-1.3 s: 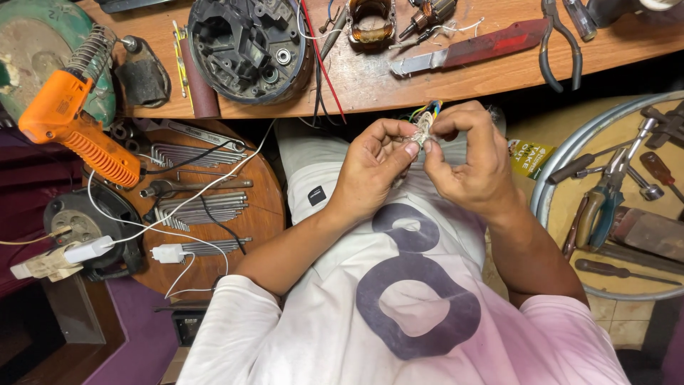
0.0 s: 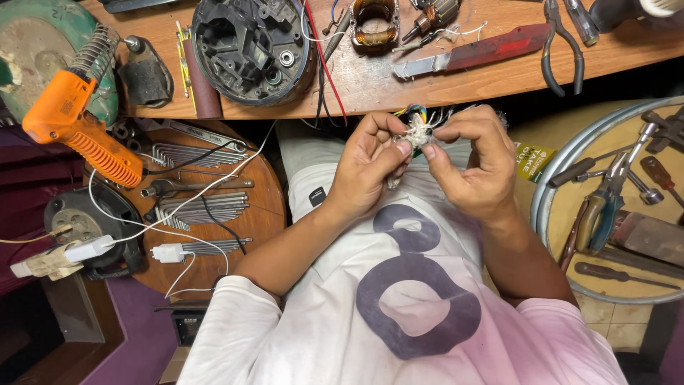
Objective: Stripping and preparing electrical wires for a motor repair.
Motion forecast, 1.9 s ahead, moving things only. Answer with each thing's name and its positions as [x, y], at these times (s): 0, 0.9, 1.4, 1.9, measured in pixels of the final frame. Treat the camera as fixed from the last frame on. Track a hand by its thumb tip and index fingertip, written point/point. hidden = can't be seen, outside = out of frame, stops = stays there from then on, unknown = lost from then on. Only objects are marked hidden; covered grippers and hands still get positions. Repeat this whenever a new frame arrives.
left hand: [407, 147]/[402, 131] [413, 147]/[397, 139] [409, 143]/[390, 134] [409, 141]/[389, 140]
right hand: [427, 144]/[440, 131] [433, 140]/[440, 140] [451, 142]/[474, 134] [430, 134]/[437, 127]

